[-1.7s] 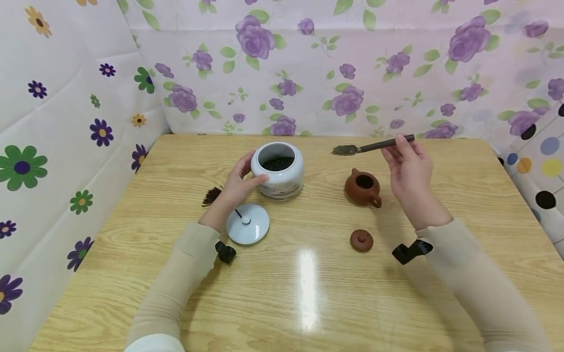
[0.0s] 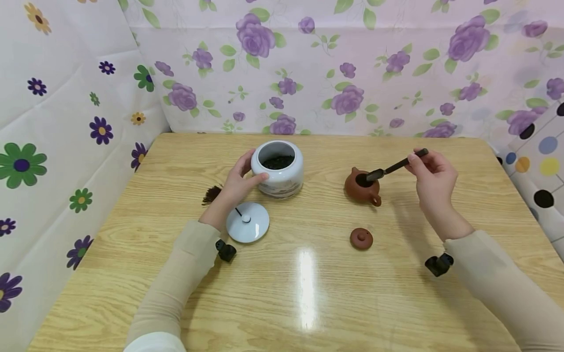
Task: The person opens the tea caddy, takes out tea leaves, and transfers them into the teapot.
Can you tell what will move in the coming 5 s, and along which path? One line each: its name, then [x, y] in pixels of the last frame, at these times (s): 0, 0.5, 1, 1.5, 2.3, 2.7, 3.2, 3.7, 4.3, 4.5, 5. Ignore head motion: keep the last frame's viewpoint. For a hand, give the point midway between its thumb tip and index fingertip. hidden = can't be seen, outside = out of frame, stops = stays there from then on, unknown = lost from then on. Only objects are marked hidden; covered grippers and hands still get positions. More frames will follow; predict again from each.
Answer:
dark tea scoop: [397, 165] [403, 165] [396, 148] [356, 134] [300, 142] [293, 149] [296, 151] [298, 151] [302, 149] [306, 145] [336, 139]
right hand: [403, 153] [416, 152] [411, 137] [371, 122] [305, 130] [292, 140] [296, 142] [305, 138] [313, 137] [320, 135] [351, 129]

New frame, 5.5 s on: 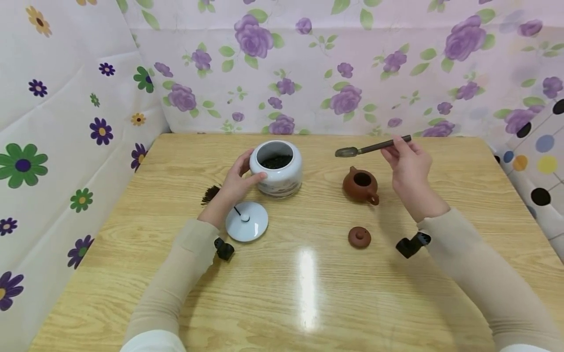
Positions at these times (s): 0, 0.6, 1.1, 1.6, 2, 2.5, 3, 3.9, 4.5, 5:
dark tea scoop: [373, 148] [397, 162] [390, 162] [400, 156] [416, 172] [402, 200] [401, 206] [401, 209] [400, 210] [401, 205]
right hand: [389, 138] [409, 151] [395, 147] [407, 141] [423, 154] [406, 180] [403, 188] [403, 189] [403, 184] [397, 183]

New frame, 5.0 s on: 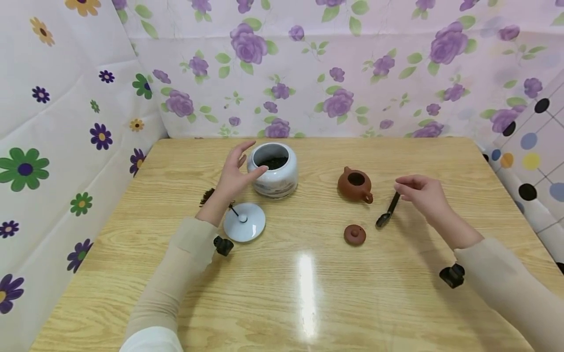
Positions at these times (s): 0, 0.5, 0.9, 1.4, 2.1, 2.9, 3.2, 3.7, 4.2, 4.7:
small brown teapot lid: [354, 235] [354, 235] [354, 235] [354, 235] [355, 233] [355, 232] [357, 225] [359, 206] [364, 184] [358, 177]
left hand: [259, 155] [290, 155] [318, 160] [332, 169] [338, 177] stops
right hand: [389, 181] [376, 190] [362, 205] [353, 219] [350, 230] [350, 230] [352, 222] [354, 204] [360, 183] [357, 175]

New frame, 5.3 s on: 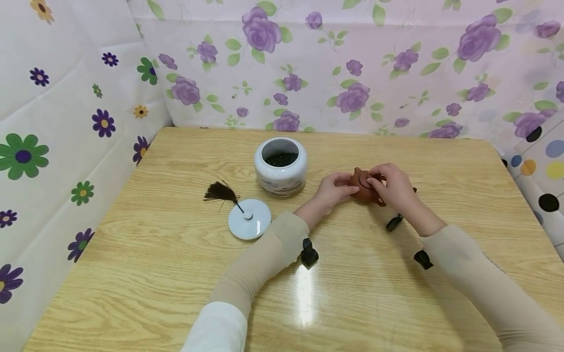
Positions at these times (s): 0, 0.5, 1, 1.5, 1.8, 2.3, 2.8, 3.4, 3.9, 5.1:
white tea caddy lid with tassel: [249, 219] [249, 219] [249, 219] [249, 219] [249, 219] [249, 219] [249, 219] [250, 219] [250, 219] [241, 187]
left hand: [352, 181] [350, 181] [343, 184] [315, 174] [289, 177] [253, 195] [253, 215] [251, 214] [251, 212] [241, 177]
right hand: [364, 177] [363, 177] [364, 168] [353, 156] [336, 153] [304, 157] [296, 158] [286, 159] stops

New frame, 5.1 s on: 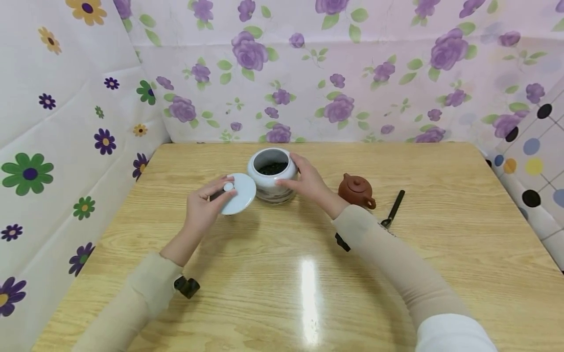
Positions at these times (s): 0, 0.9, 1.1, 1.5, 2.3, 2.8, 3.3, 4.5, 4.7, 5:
white tea caddy lid with tassel: [234, 194] [255, 158] [262, 156] [272, 157] stops
left hand: [233, 185] [252, 151] [260, 148] [270, 151] stops

